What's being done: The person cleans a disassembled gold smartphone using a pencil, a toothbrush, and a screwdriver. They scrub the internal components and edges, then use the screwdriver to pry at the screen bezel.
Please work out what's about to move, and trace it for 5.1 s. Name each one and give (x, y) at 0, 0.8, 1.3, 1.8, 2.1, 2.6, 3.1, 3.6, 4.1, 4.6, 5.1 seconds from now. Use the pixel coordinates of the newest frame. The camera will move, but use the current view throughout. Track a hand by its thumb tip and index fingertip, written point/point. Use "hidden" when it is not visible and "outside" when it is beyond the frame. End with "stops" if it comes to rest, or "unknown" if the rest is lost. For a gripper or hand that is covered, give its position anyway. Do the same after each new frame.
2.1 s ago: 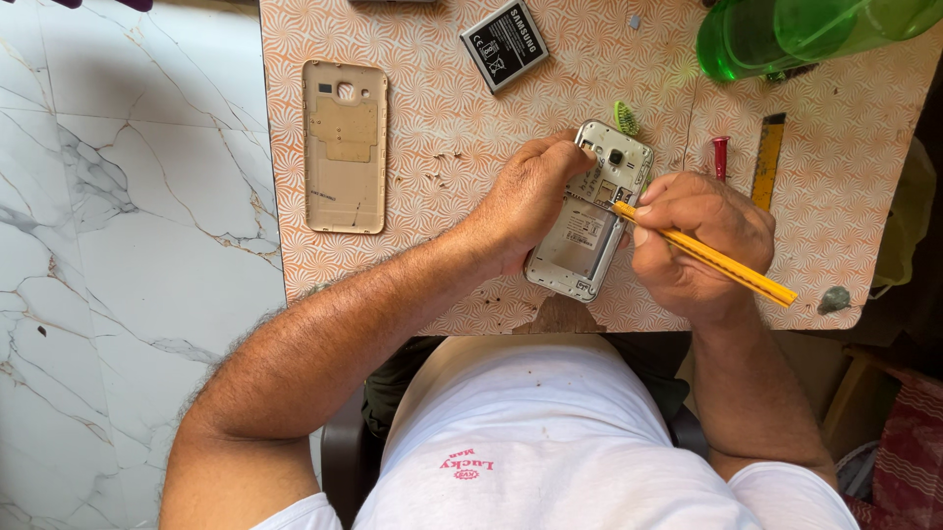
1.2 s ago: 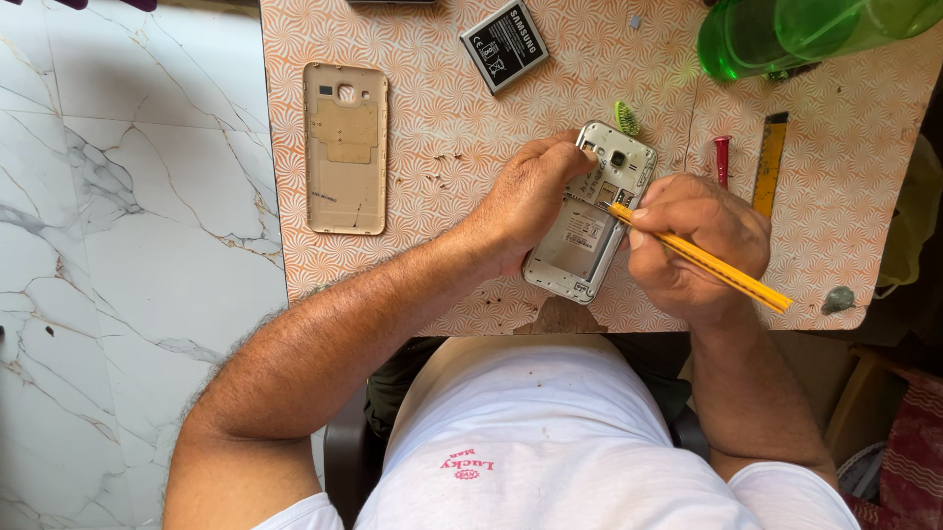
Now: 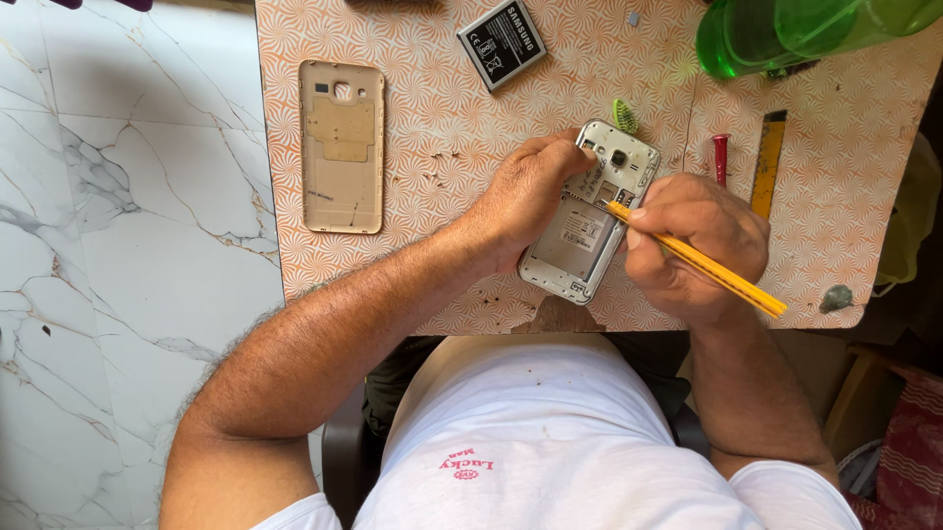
yellow pencil-like craft knife: (695, 258) (664, 271) (632, 269) (636, 267) (636, 265) (643, 265) (656, 263) (668, 264) (677, 266) stops
left hand: (587, 154)/(604, 167) (591, 167)/(622, 176) (594, 167)/(618, 174) (593, 165)/(614, 175) (593, 164)/(608, 176) (594, 164)/(608, 176) (592, 163)/(606, 175) (590, 163)/(606, 174) stops
right hand: (631, 223)/(647, 216) (634, 244)/(655, 232) (616, 271)/(632, 239) (618, 250)/(633, 232) (615, 250)/(630, 227) (620, 242)/(635, 227) (627, 244)/(642, 229) (640, 232)/(648, 226) (639, 234)/(650, 224) (635, 246)/(650, 228) (639, 239)/(651, 230)

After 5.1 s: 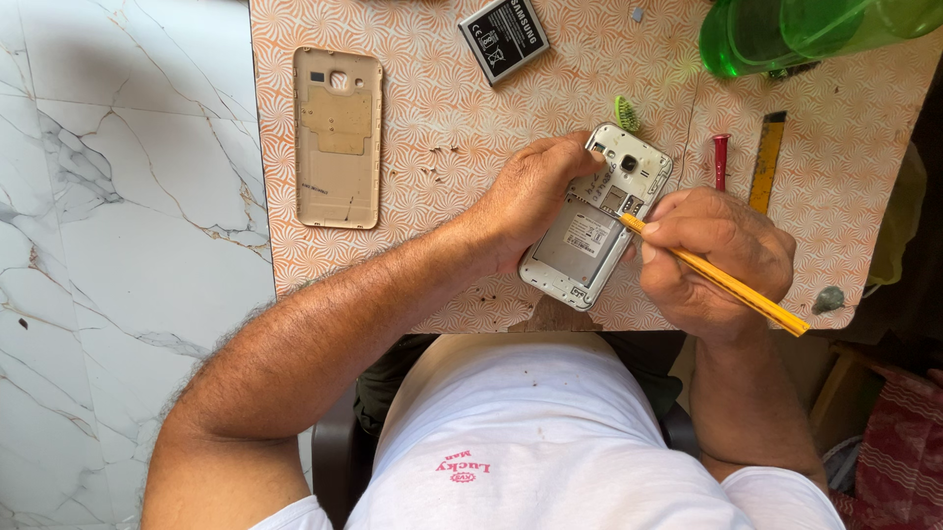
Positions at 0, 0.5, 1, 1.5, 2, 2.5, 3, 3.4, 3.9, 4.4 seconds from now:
gold smartphone without back cover: (597, 216) (598, 219) (598, 222) (593, 218) (596, 208) (594, 195) (592, 187) (591, 194) stops
yellow pencil-like craft knife: (713, 272) (747, 268) (749, 279) (796, 287) (795, 249) (721, 242) (721, 215) stops
green toothbrush: (626, 115) (626, 115) (626, 115) (626, 115) (626, 115) (626, 115) (666, 216) (753, 188) (774, 224) (708, 222)
left hand: (595, 158)/(614, 166) (592, 161)/(626, 168) (592, 158)/(629, 168) (584, 153)/(624, 150) (588, 138)/(648, 156) (580, 129)/(643, 148) (570, 119)/(640, 131) (571, 122)/(641, 139) stops
right hand: (647, 238)/(658, 229) (673, 220)/(689, 213) (677, 234)/(684, 227) (719, 246)/(739, 233) (754, 216)/(759, 207) (701, 224)/(685, 205) (649, 218)/(671, 222) (733, 226)/(763, 213) (727, 258)/(729, 228) (690, 258)/(694, 207)

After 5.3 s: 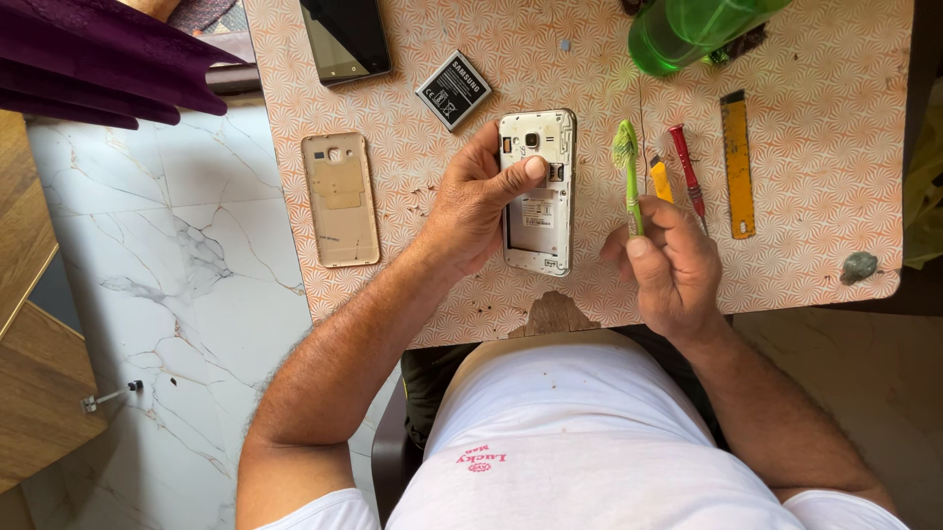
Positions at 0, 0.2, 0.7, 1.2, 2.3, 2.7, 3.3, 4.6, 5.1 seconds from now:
gold smartphone without back cover: (538, 193) (530, 195) (493, 199) (496, 197) (593, 184) stops
green toothbrush: (634, 202) (632, 200) (612, 222) (621, 202) hidden hidden hidden (621, 260) (621, 260)
left hand: (535, 166)/(541, 135) (518, 156)/(537, 135) (445, 111)/(559, 146) (444, 125)/(546, 122) (549, 209)/(576, 173) (544, 181)/(567, 183) (548, 212)/(575, 171) (535, 232)/(577, 166) (545, 182)/(569, 163)
right hand: (639, 239)/(631, 207) (639, 240)/(633, 207) (620, 249)/(618, 211) (630, 227)/(634, 203) (621, 232)/(613, 205) (616, 236)/(607, 209) (626, 231)/(617, 200) stops

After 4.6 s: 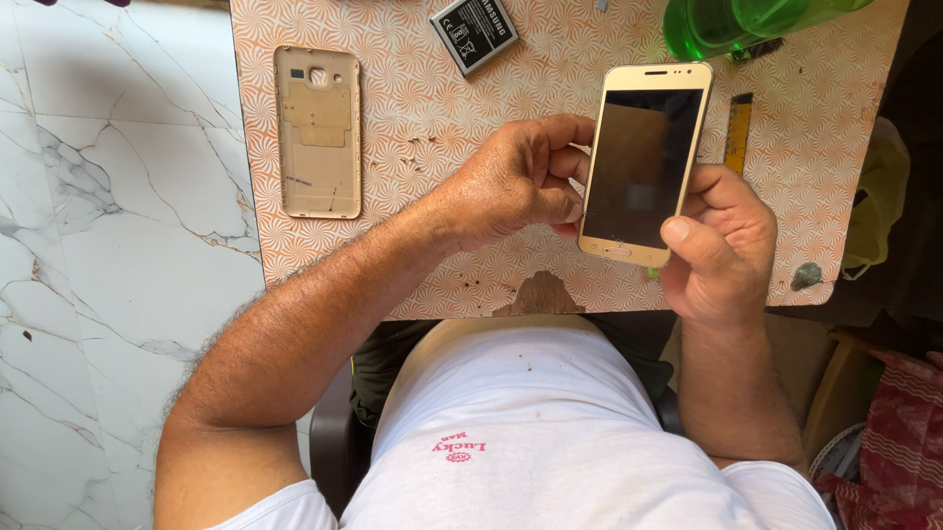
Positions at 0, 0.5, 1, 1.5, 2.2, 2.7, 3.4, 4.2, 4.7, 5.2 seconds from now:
gold smartphone without back cover: (645, 163) (635, 166) (612, 172) (610, 170) (602, 159) (570, 128) (496, 155) (522, 174) stops
green toothbrush: (653, 272) (653, 272) (653, 272) (653, 272) (653, 272) (653, 272) (653, 272) (667, 172) (669, 194) (656, 191)
left hand: (566, 211)/(618, 142) (589, 156)/(608, 137) (594, 176)/(606, 146) (591, 174)/(600, 145) (592, 171)/(593, 140) (597, 170)/(603, 78) (513, 119)/(529, 110) (542, 149)/(546, 87) (544, 152)/(537, 71) (543, 155)/(527, 87)
right hand: (678, 225)/(667, 188) (671, 228)/(661, 188) (684, 196)/(661, 203) (674, 208)/(659, 177) (660, 203)/(654, 174) (585, 211)/(607, 183) (633, 198)/(663, 185) (644, 173)/(659, 180) (633, 198)/(659, 173) (616, 202)/(646, 171)

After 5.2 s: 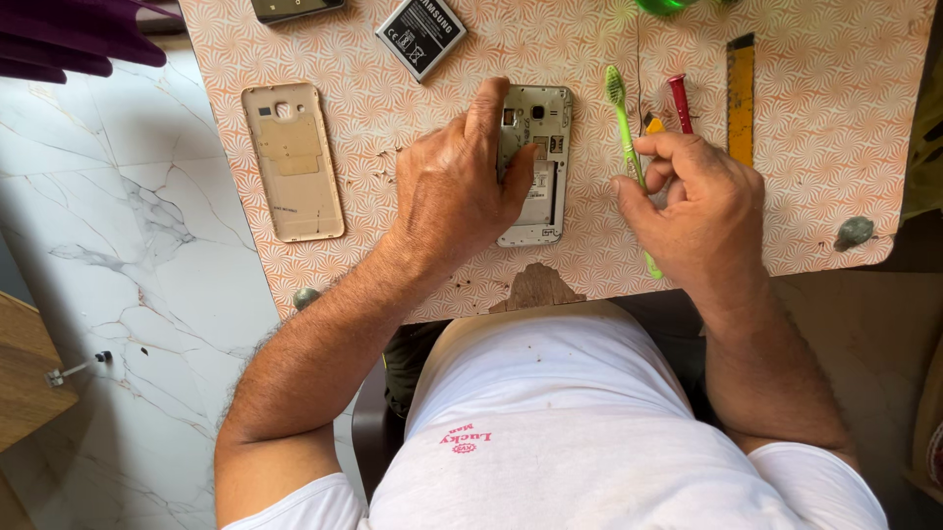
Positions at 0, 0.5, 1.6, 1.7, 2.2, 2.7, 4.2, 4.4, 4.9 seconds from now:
gold smartphone without back cover: (535, 165) (535, 163) (533, 200) (533, 200) (533, 200) (533, 200) (533, 200) (533, 200) (562, 171)
green toothbrush: (634, 168) (639, 160) (823, 121) (891, 114) outside (910, 43) (823, 174) (772, 167) (784, 180)
left hand: (527, 146)/(496, 81) (496, 131)/(489, 73) (524, 173)/(507, 121) (557, 182)/(545, 135) outside outside (484, 104)/(560, 127) (493, 134)/(530, 137) (552, 177)/(548, 162)
right hand: (618, 182)/(641, 145) (631, 169)/(645, 143) (762, 161)/(800, 112) (795, 157)/(840, 87) (779, 137)/(902, 8) (755, 113)/outside (812, 173)/(784, 127) (769, 174)/(738, 128) (701, 207)/(725, 142)

